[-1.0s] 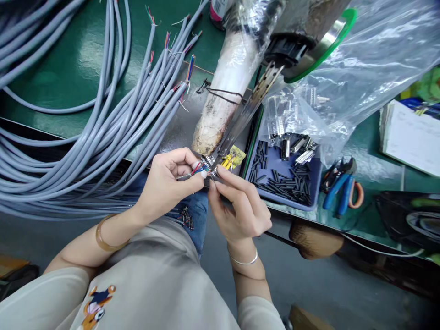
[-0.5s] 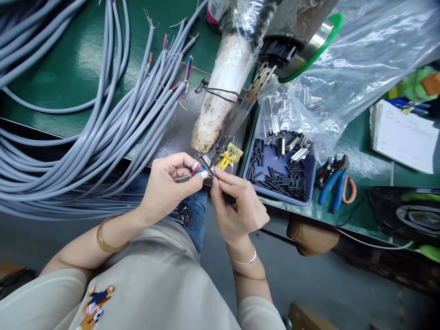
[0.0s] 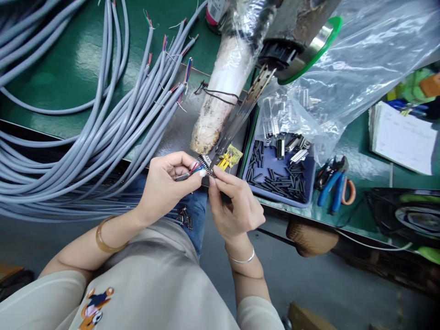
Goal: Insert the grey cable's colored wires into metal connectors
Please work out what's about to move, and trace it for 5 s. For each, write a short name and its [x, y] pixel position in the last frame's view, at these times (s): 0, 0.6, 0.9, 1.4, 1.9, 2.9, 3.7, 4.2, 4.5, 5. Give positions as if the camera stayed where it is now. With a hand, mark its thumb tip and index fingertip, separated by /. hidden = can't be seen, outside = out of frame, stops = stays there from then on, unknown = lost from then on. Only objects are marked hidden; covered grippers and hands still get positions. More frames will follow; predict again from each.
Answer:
grey cable with colored wires: [192, 171] [192, 169] [192, 171] [192, 171] [195, 165] [195, 166] [198, 167] [199, 177] [193, 198] [195, 197]
metal multi-pin connector: [207, 166] [207, 165] [207, 169] [208, 169] [211, 166] [209, 167] [212, 167] [209, 176] [211, 187] [211, 187]
thin silver solder wire: hidden hidden hidden [231, 154] [237, 148] [240, 148] [242, 148] [242, 152] [244, 157] [240, 165]
left hand: [209, 175]/[199, 177] [214, 173]/[198, 175] [211, 179]/[195, 179] [217, 180]/[194, 177] [217, 175]/[196, 173] [207, 176]/[198, 174] [212, 176]/[202, 173] [207, 188]/[198, 187] [210, 205]/[207, 202] [208, 212]/[199, 204]
right hand: [209, 180]/[210, 183] [205, 179]/[206, 183] [210, 185]/[209, 186] [216, 184]/[217, 185] [215, 182]/[217, 188] [214, 184]/[216, 188] [218, 184]/[219, 188] [219, 185]/[220, 190] [214, 190]/[219, 199] [218, 198]/[221, 205]

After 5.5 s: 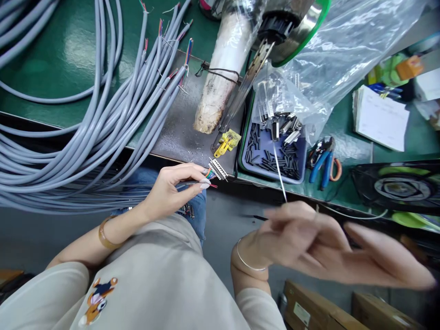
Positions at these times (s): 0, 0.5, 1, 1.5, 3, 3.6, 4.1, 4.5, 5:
grey cable with colored wires: [202, 178] [199, 171] [201, 174] [199, 173] [190, 159] [189, 156] stops
metal multi-pin connector: [219, 170] [214, 172] [215, 175] [212, 172] [212, 149] [212, 147] stops
thin silver solder wire: [279, 171] [243, 149] [238, 142] [239, 148] [240, 134] [241, 128] [238, 126] stops
left hand: [207, 186]/[208, 187] [206, 170]/[194, 169] [210, 175]/[196, 173] [207, 174]/[197, 172] [204, 158]/[200, 161] [205, 155]/[201, 157] [203, 156]/[203, 159] [202, 157]/[202, 159] [205, 153]/[201, 155]
right hand: [265, 201]/[270, 190] [234, 178]/[237, 182] [224, 166]/[227, 171] [215, 180]/[216, 189] [215, 165]/[217, 171] [213, 164]/[215, 167] [212, 161]/[216, 165] stops

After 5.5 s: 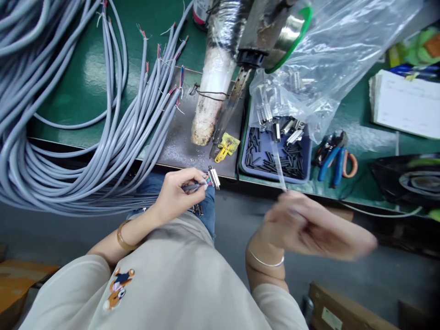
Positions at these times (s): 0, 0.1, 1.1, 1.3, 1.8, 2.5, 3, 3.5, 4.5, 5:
grey cable with colored wires: [195, 187] [196, 195] [192, 180] [193, 179] [194, 181] [195, 192] [187, 185] [189, 169] [196, 155] [196, 154]
metal multi-pin connector: [214, 178] [215, 190] [205, 178] [207, 176] [207, 175] [206, 183] [202, 174] [200, 162] [210, 152] [210, 152]
thin silver solder wire: [278, 167] [298, 170] [261, 160] [246, 157] [244, 160] [240, 158] [237, 159] [235, 149] [235, 121] [233, 116]
left hand: [204, 189]/[203, 190] [204, 198]/[204, 198] [203, 185]/[198, 181] [206, 185]/[199, 181] [205, 185]/[199, 182] [207, 203]/[201, 200] [202, 186]/[192, 187] [203, 170]/[187, 173] [209, 159]/[195, 162] [207, 159]/[196, 161]
right hand: [272, 203]/[255, 199] [307, 224]/[275, 211] [246, 181]/[246, 184] [220, 184]/[217, 188] [207, 182]/[207, 190] [212, 184]/[205, 177] [209, 186]/[207, 187] [222, 179]/[224, 177] [213, 165]/[213, 170] [211, 162]/[212, 167]

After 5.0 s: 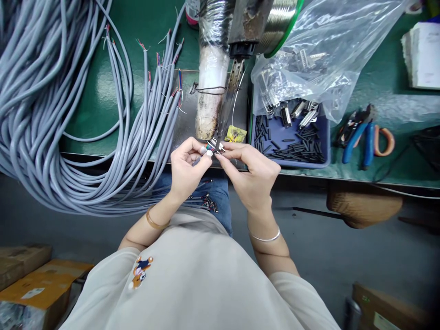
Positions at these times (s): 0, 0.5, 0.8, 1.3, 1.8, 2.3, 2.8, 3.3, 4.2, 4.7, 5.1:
grey cable with colored wires: [203, 149] [202, 153] [201, 154] [204, 162] [200, 174] [202, 166] [200, 165] [201, 155] [203, 157] [203, 152] [206, 159]
metal multi-pin connector: [216, 146] [214, 148] [212, 149] [215, 155] [220, 167] [214, 160] [216, 151] [216, 147] [214, 150] [214, 148] [217, 153]
thin silver solder wire: [234, 108] [237, 108] [237, 106] [237, 114] [235, 121] [242, 129] [239, 119] [237, 113] [238, 113] [235, 112] [239, 117]
left hand: [214, 153]/[204, 157] [216, 152]/[202, 157] [215, 154]/[200, 158] [218, 163]/[206, 165] [210, 170]/[214, 172] [210, 168]/[203, 170] [214, 161]/[206, 161] [216, 151]/[204, 154] [215, 158]/[203, 159] [215, 154]/[201, 156] [217, 162]/[203, 162]
right hand: [218, 156]/[220, 160] [217, 156]/[220, 161] [218, 157]/[219, 163] [223, 160]/[224, 167] [221, 162]/[228, 171] [223, 165]/[222, 169] [223, 164]/[220, 167] [221, 158]/[221, 165] [222, 159]/[222, 166] [220, 158]/[220, 164] [223, 164]/[223, 170]

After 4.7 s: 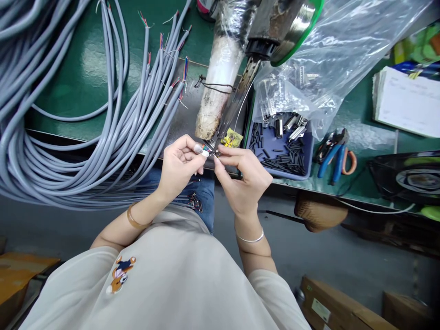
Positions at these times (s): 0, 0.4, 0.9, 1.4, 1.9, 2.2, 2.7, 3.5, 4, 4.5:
grey cable with colored wires: [199, 151] [201, 158] [204, 171] [197, 181] [194, 206] [154, 210] [154, 210] [154, 210] [154, 210] hidden
metal multi-pin connector: [210, 148] [212, 153] [219, 167] [221, 174] [217, 201] [210, 204] stops
thin silver solder wire: [239, 115] [241, 120] [240, 139] [241, 140] [254, 145] hidden hidden [264, 176] [269, 172] [247, 149]
grey cable with colored wires: hidden hidden hidden hidden hidden hidden [144, 161] [96, 112] [195, 181] [204, 182]
left hand: [212, 155]/[197, 155] [213, 164]/[198, 161] [216, 173]/[207, 169] [211, 182]/[213, 187] [206, 206]/[210, 209] [168, 177]/[167, 167] [143, 170]/[150, 155] [101, 101]/[96, 106] [193, 188]/[201, 192] [206, 191]/[207, 188]
right hand: [217, 159]/[216, 166] [218, 165]/[218, 172] [221, 171]/[223, 175] [222, 175]/[227, 178] [255, 179]/[262, 181] unknown

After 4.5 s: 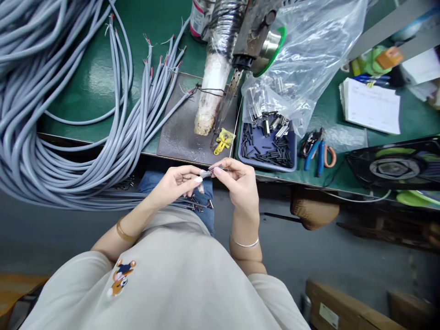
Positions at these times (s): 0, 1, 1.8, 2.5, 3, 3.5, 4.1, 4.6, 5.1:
thin silver solder wire: [241, 142] [239, 144] [235, 141] [235, 142] [236, 142] [232, 145] stops
left hand: [207, 181]/[207, 180] [206, 174]/[207, 177] [210, 173]/[203, 167] [208, 165]/[203, 171] [206, 174]/[207, 176] [208, 166]/[200, 174] [213, 172]/[203, 177] [214, 175]/[205, 176] [209, 168]/[202, 177]

